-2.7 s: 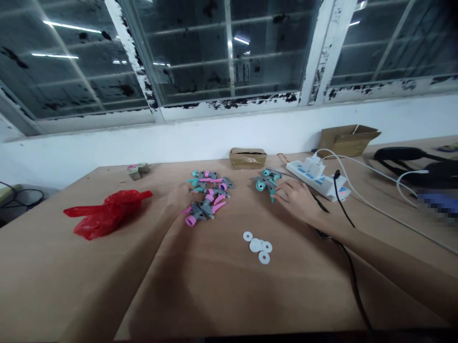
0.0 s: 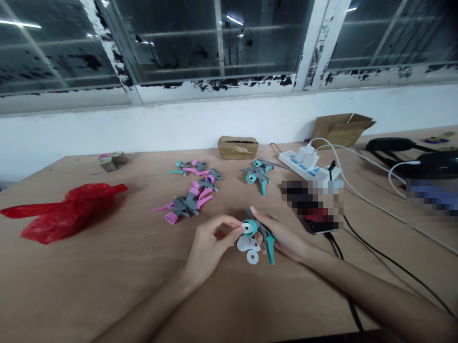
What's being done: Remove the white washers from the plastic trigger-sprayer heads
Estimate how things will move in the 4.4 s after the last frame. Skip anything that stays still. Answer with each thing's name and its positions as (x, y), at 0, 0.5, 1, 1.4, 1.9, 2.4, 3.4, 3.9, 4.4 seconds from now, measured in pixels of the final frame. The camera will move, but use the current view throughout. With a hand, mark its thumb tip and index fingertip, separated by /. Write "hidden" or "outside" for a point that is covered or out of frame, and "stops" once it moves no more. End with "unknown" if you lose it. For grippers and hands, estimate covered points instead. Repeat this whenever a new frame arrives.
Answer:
teal and grey trigger-sprayer head: (260, 232) (259, 232) (260, 233) (258, 234) (258, 231) (262, 236) (261, 218) (255, 171) (258, 173)
left hand: (242, 231)/(241, 228) (242, 231)/(244, 230) (245, 233)/(247, 229) (242, 233)/(246, 232) (242, 229)/(244, 232) (246, 235)/(252, 234) (242, 238)/(248, 230) (184, 180)/(187, 177) unknown
right hand: (251, 209)/(253, 230) (251, 209)/(252, 229) (250, 211)/(251, 229) (249, 212)/(251, 226) (252, 209)/(252, 223) (249, 213)/(253, 232) (253, 202)/(253, 220) (252, 163)/(256, 161) (262, 185)/(261, 178)

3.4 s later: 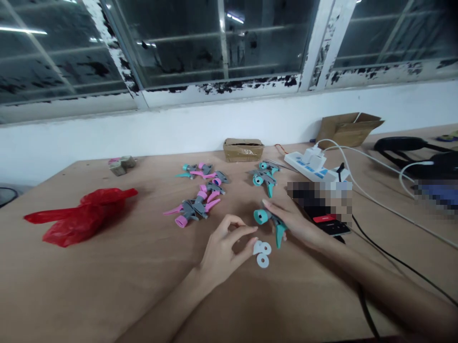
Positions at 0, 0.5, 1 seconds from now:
teal and grey trigger-sprayer head: (269, 220) (261, 172) (265, 175)
left hand: (252, 241)/(257, 233) (191, 183)/(194, 180) unknown
right hand: (261, 205)/(261, 222) (258, 165)/(262, 162) (269, 186)/(267, 179)

